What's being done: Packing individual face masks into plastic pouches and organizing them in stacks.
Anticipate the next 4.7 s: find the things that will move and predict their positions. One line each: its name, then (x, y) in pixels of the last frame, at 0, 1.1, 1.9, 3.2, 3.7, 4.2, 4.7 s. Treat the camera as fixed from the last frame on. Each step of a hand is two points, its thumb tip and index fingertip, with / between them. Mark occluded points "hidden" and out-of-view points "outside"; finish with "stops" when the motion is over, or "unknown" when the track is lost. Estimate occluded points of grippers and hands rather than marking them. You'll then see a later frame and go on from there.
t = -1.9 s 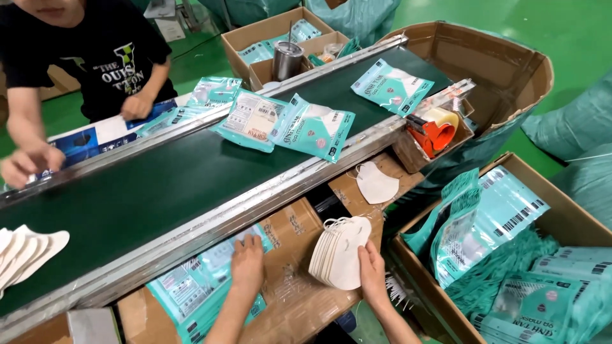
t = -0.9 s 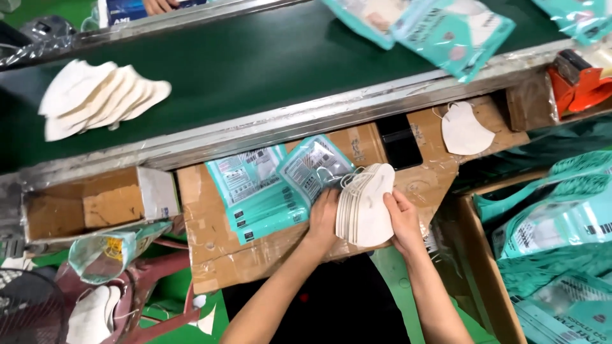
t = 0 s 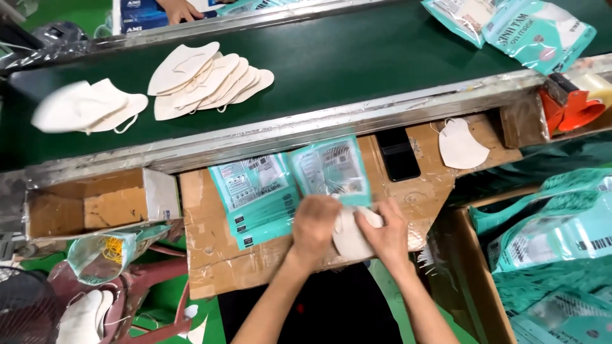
teal plastic mask pouch: (331, 172) (322, 220) (329, 240) (447, 67) stops
stack of white face masks: (208, 81) (208, 81) (208, 81) (383, 201) (360, 211) (357, 211) (342, 199)
left hand: (333, 211)/(332, 203) (329, 227)/(326, 204) (303, 226)/(301, 222) (359, 231)/(354, 177) (354, 231)/(342, 198) (350, 225)/(336, 192) (270, 211)/(267, 206)
right hand: (358, 218)/(365, 206) (351, 233)/(355, 215) (362, 211)/(364, 213) (375, 209)/(385, 179) (357, 221)/(390, 171) (355, 226)/(378, 179) (364, 190)/(360, 179)

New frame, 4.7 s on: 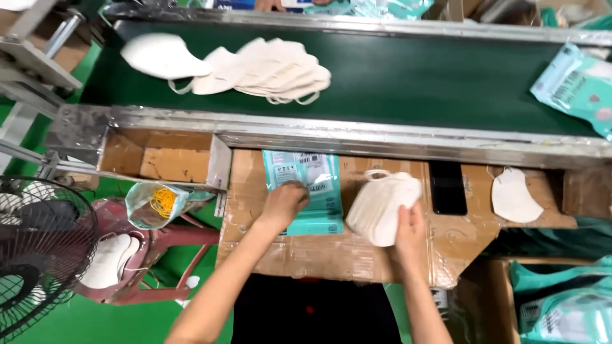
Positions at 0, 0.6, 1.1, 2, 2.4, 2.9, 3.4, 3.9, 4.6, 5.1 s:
stack of white face masks: (384, 207) (344, 228) (360, 241) hidden hidden hidden hidden hidden hidden hidden
teal plastic mask pouch: (303, 183) (315, 183) (369, 174) (354, 219) (362, 240) (366, 251) (457, 122) (600, 109) stops
pile of empty teal pouches: (304, 196) (304, 196) (304, 196) (304, 196) (304, 196) (304, 196) (311, 185) (302, 188) (307, 198) (298, 202)
left hand: (307, 199)/(306, 194) (315, 213)/(319, 206) (322, 214)/(308, 190) (362, 258)/(368, 237) (331, 229)/(327, 215) (344, 237)/(343, 232) (295, 189)/(270, 163) (268, 177)/(252, 161) (278, 195)/(263, 179) (281, 131)/(238, 77)
right hand: (406, 206)/(404, 195) (355, 217)/(352, 208) (379, 216)/(384, 206) (381, 240)/(387, 225) (403, 231)/(406, 217) (393, 232)/(395, 233) (465, 146)/(476, 150) (333, 212)/(340, 190) (332, 189)/(339, 167) (359, 190)/(354, 177)

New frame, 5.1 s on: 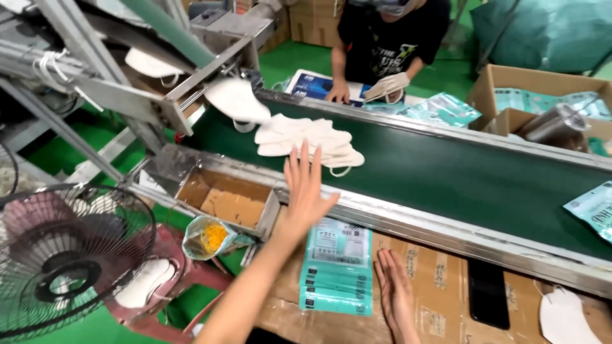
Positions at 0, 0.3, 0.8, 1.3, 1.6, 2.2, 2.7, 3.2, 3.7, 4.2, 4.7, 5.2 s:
stack of white face masks: (308, 141) (348, 156) (478, 329) (451, 298) (453, 310) (449, 321) (426, 299) (372, 298) (376, 316) hidden hidden hidden
teal plastic mask pouch: hidden hidden hidden hidden hidden hidden (340, 256) (350, 247) (374, 264) (383, 272) (393, 306) (390, 329)
left hand: (338, 194)/(317, 146) (357, 164)/(365, 154) (453, 335)/(463, 272) (436, 331)/(433, 264) (439, 335)/(428, 264) (435, 338)/(432, 283) (341, 275)/(340, 270) (356, 276)/(355, 276) (360, 290)/(359, 276) (392, 333)/(395, 321) (368, 300)/(370, 289) (370, 311)/(368, 304)
right hand: (396, 266)/(391, 253) (410, 290)/(412, 276) (465, 330)/(476, 306) (429, 338)/(489, 289) (444, 320)/(491, 292) (426, 337)/(477, 303) (448, 302)/(445, 288) (388, 289)/(385, 282) (402, 300)/(406, 291) (403, 307)/(398, 299) (429, 317)/(442, 302) (429, 316)/(427, 307)

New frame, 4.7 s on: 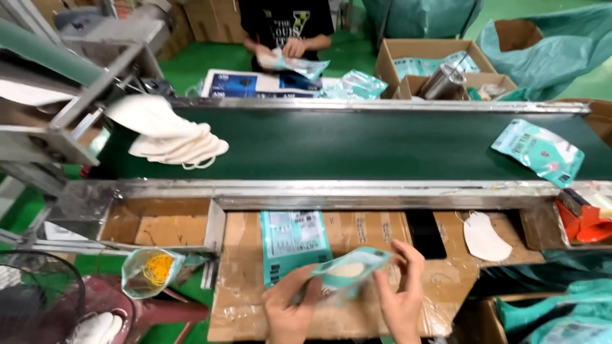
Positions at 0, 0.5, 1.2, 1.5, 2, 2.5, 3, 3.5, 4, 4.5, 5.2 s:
teal plastic mask pouch: (346, 272) (351, 293) (432, 151) stops
stack of white face masks: (178, 145) (178, 145) (278, 142) (348, 189) (390, 257) (401, 270) (395, 267) (386, 273) (388, 276) (387, 270) (349, 265)
left hand: (320, 276)/(318, 265) (325, 286)/(322, 280) (299, 163)/(291, 129) (353, 199)/(363, 186) (374, 287)/(357, 235) (385, 294)/(368, 239) (385, 295)/(368, 237) (384, 283)/(371, 246) (378, 285)/(371, 252) (376, 277)/(352, 241) (294, 259)/(294, 257)
right hand: (378, 270)/(385, 253) (381, 269)/(377, 262) (395, 184)/(413, 162) (401, 224)/(419, 195) (402, 272)/(413, 240) (388, 288)/(422, 237) (386, 284)/(418, 234) (400, 291)/(426, 236) (414, 276)/(419, 246) (387, 300)/(403, 254) (363, 256)/(361, 247)

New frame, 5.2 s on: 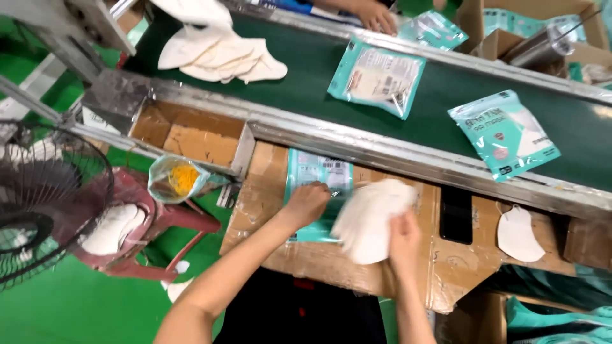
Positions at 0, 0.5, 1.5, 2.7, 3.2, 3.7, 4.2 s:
stack of white face masks: (375, 221) (359, 214) hidden hidden hidden hidden hidden
teal plastic mask pouch: (320, 186) (430, 164) (414, 194) (422, 236) outside stops
stack of white face masks: (222, 55) (222, 55) (222, 55) (222, 55) (324, 82) (383, 94) (425, 243)
left hand: (322, 200)/(323, 199) (339, 188)/(340, 187) (395, 302)/(397, 293) (377, 235)/(377, 228) (312, 67)/(289, 42) (365, 110)/(372, 87) (406, 265)/(403, 205)
right hand: (394, 217)/(394, 207) (365, 209)/(374, 203) (399, 234)/(398, 223) (393, 241)/(393, 231) (412, 129)/(423, 112) (411, 125)/(428, 85) (411, 252)/(451, 222)

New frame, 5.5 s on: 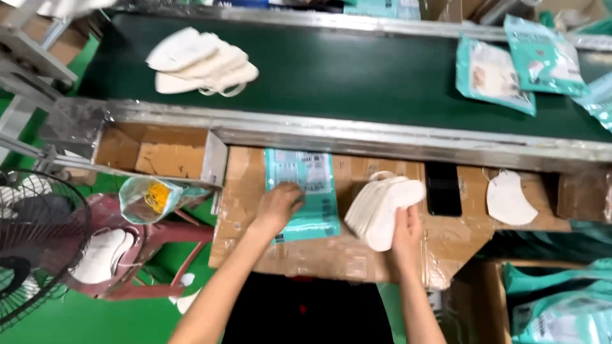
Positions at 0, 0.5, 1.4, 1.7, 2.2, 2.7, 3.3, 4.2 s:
stack of white face masks: (384, 210) (333, 223) (344, 214) hidden hidden hidden hidden hidden
teal plastic mask pouch: (301, 186) (297, 182) (314, 189) (344, 208) (359, 250) (356, 253) (587, 87) (587, 87)
bundle of teal plastic pouches: (564, 306) (564, 306) (564, 306) (564, 306) (564, 306) (564, 306) (564, 306) outside
left hand: (302, 200)/(301, 197) (310, 206)/(309, 201) (330, 223)/(325, 207) (358, 271)/(363, 253) (324, 227)/(322, 220) (340, 237)/(337, 234) (352, 250)/(343, 209) (425, 308)/(432, 260)
right hand: (401, 208)/(401, 195) (342, 207)/(341, 202) (356, 232)/(352, 230) (368, 235)/(374, 226) (406, 227)/(406, 217) (384, 234)/(387, 234) (469, 179)/(509, 157) outside

